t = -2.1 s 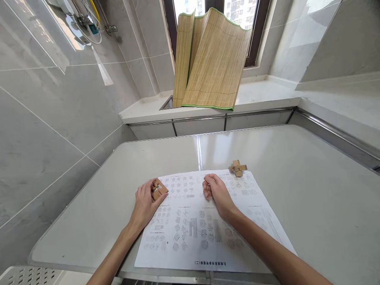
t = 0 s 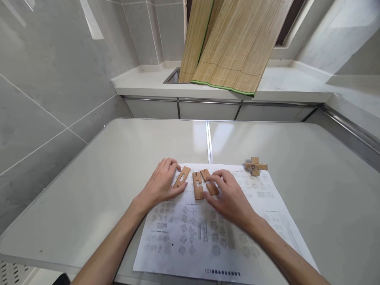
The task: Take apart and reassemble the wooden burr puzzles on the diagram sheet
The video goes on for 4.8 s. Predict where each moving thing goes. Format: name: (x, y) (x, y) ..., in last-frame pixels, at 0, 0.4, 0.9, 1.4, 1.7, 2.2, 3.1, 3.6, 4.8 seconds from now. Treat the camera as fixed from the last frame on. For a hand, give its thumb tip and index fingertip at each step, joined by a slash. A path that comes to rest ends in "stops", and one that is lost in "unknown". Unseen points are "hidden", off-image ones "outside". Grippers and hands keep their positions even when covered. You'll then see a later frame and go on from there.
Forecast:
flat wooden puzzle piece with closed slot: (182, 177) (183, 170) (190, 170) (197, 173) (199, 177) (198, 171) (200, 171) (208, 177) (190, 163)
flat notched wooden puzzle piece with circled mark: (198, 185) (198, 186) (194, 193) (195, 191) (198, 191) (201, 183) (203, 182) (203, 175) (188, 166)
left hand: (186, 182)/(182, 173) (182, 172)/(181, 172) (184, 170)/(189, 174) (188, 177)/(197, 176) (190, 181)/(200, 175) (190, 178)/(197, 170) (192, 179)/(198, 170) (198, 184)/(204, 175) (183, 168)/(190, 164)
right hand: (207, 191)/(205, 182) (202, 197)/(199, 186) (197, 207)/(195, 193) (199, 206)/(197, 192) (199, 202)/(199, 189) (206, 192)/(204, 191) (208, 190)/(206, 190) (207, 188)/(203, 188) (208, 185)/(214, 181)

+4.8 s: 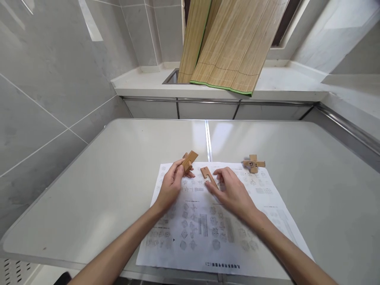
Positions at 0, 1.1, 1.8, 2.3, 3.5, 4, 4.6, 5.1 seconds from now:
flat wooden puzzle piece with closed slot: (189, 160) (194, 176) (194, 175) (200, 176) (192, 181) (195, 191) (192, 194) (190, 196)
flat notched wooden puzzle piece with circled mark: (188, 164) (199, 171) (199, 171) (203, 175) (204, 181) (202, 182) (201, 184) (199, 186)
flat C-shaped wooden puzzle piece: (209, 177) (212, 168) (210, 169) (210, 175) (203, 182) (199, 192) (199, 197) (197, 199)
left hand: (183, 166)/(190, 162) (203, 186)/(201, 171) (202, 185)/(201, 171) (199, 182)/(205, 175) (201, 188)/(200, 164) (208, 204)/(202, 164) (210, 206)/(204, 176) (207, 203)/(202, 175)
right hand: (208, 182)/(214, 178) (219, 170)/(213, 171) (217, 172)/(213, 173) (215, 176)/(210, 178) (211, 180)/(209, 183) (207, 182)/(207, 184) (204, 190)/(205, 187) (202, 190)/(203, 188)

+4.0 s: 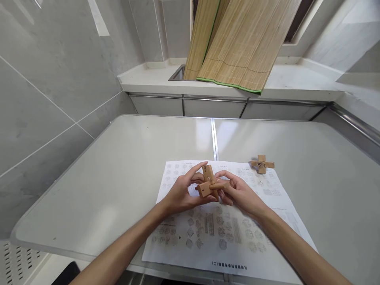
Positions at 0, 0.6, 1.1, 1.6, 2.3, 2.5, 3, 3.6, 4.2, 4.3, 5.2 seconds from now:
flat wooden puzzle piece with closed slot: (202, 188) (200, 191) (198, 193) (214, 191) (216, 189) (216, 186) (222, 163) (246, 156) (245, 162) stops
flat notched wooden puzzle piece with circled mark: (210, 179) (209, 181) (207, 183) (208, 185) (210, 190) (209, 189) (222, 162) (243, 157) (245, 163) stops
flat C-shaped wooden puzzle piece: (206, 189) (206, 194) (204, 196) (201, 192) (202, 189) (202, 185) (221, 163) (244, 160) (245, 167) stops
left hand: (215, 202)/(210, 161) (217, 203)/(212, 173) (214, 201)/(209, 172) (215, 217)/(211, 167) (222, 217)/(212, 174) (219, 216)/(211, 171) (215, 191)/(207, 161) (215, 188)/(212, 170) (212, 197)/(214, 192) (211, 198)/(212, 195) (197, 236)/(198, 219)
right hand: (215, 179)/(214, 181) (211, 187)/(212, 184) (209, 187)/(209, 185) (211, 185)/(209, 186) (213, 183)/(212, 184) (214, 185)/(210, 190) (227, 168)/(224, 171) (242, 161)/(241, 159) (212, 183)/(213, 188) (209, 188)/(211, 193) (207, 197)/(213, 199)

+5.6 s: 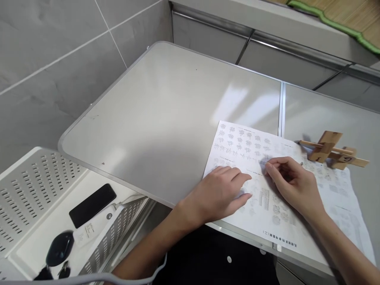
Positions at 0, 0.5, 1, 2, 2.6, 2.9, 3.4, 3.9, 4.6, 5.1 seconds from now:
notched light wooden puzzle bar: (345, 158) (345, 158) (345, 158) (340, 150) (315, 137) (289, 135) (283, 144) (287, 144) (284, 145) (286, 147)
notched light wooden puzzle bar: (343, 158) (343, 158) (343, 158) (338, 148) (314, 134) (287, 137) (282, 147) (286, 148) (287, 149) (283, 157)
notched light wooden puzzle bar: (353, 161) (353, 161) (353, 161) (345, 150) (311, 135) (287, 136) (291, 147) (295, 147) (296, 147) (289, 155)
left hand: (252, 197)/(252, 185) (249, 196)/(249, 186) (248, 188)/(250, 180) (270, 132)/(263, 136) (298, 147)/(289, 127) (299, 147)/(288, 131) (294, 168)/(301, 136) (300, 167)/(308, 132) (300, 164)/(305, 134) (305, 175)/(305, 147)

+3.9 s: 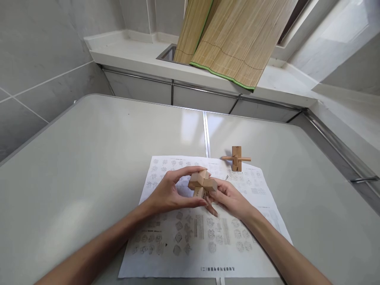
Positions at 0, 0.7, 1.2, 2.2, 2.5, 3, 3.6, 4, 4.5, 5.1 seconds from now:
notched light wooden puzzle bar: (199, 182) (198, 183) (200, 186) (196, 183) (199, 182) (200, 179) (201, 181) (203, 183) (205, 182) (193, 161)
notched light wooden puzzle bar: (201, 185) (203, 185) (201, 194) (203, 187) (204, 194) (205, 191) (206, 193) (206, 197) (209, 196) (210, 189)
notched light wooden puzzle bar: (205, 184) (207, 183) (204, 192) (207, 184) (207, 190) (206, 188) (206, 190) (206, 193) (213, 189) (213, 185)
left hand: (206, 206)/(208, 170) (208, 201)/(207, 172) (210, 214)/(208, 185) (210, 207)/(207, 176) (212, 215)/(212, 180) (211, 211)/(210, 173) (210, 214)/(213, 175) (209, 218)/(214, 177) (206, 188)/(210, 179) (193, 166)/(195, 169)
right hand: (208, 189)/(203, 198) (213, 182)/(206, 185) (206, 202)/(206, 207) (212, 187)/(205, 195) (212, 179)/(213, 201) (213, 179)/(202, 183) (220, 185)/(198, 174) (222, 189)/(196, 175) (222, 184)/(199, 174) (213, 175)/(201, 172)

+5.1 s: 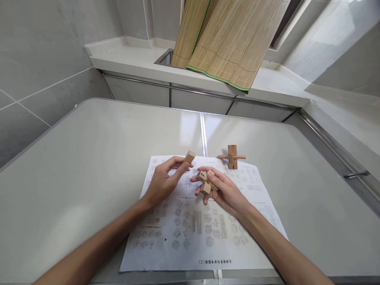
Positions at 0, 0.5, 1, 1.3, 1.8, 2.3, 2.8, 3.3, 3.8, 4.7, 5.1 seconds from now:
notched light wooden puzzle bar: (189, 159) (168, 157) stops
notched light wooden puzzle bar: (206, 186) (207, 180) (205, 179) (197, 186) (194, 185) (190, 189) (189, 190) (189, 188) (179, 180) (170, 176) (170, 176)
notched light wooden puzzle bar: (208, 181) (211, 177) (208, 178) (202, 183) (207, 184) (206, 187) (204, 177) (201, 178) (187, 177) (179, 171) (179, 171)
left hand: (189, 164)/(191, 167) (171, 156)/(168, 159) (198, 179)/(196, 179) (199, 176)/(196, 179) (200, 178)/(193, 183) (190, 173)/(184, 181) (190, 175)/(185, 179) (203, 201)/(203, 175) (193, 188)/(192, 169) (125, 237)/(126, 237) (143, 231)/(140, 234)
right hand: (208, 172)/(197, 170) (213, 168)/(204, 168) (213, 170)/(202, 165) (205, 177)/(195, 171) (204, 187)/(195, 174) (207, 176)/(203, 171) (200, 181)/(199, 170) (201, 181)/(198, 173) (202, 179)/(199, 173) (201, 184)/(196, 186) (229, 159)/(216, 163)

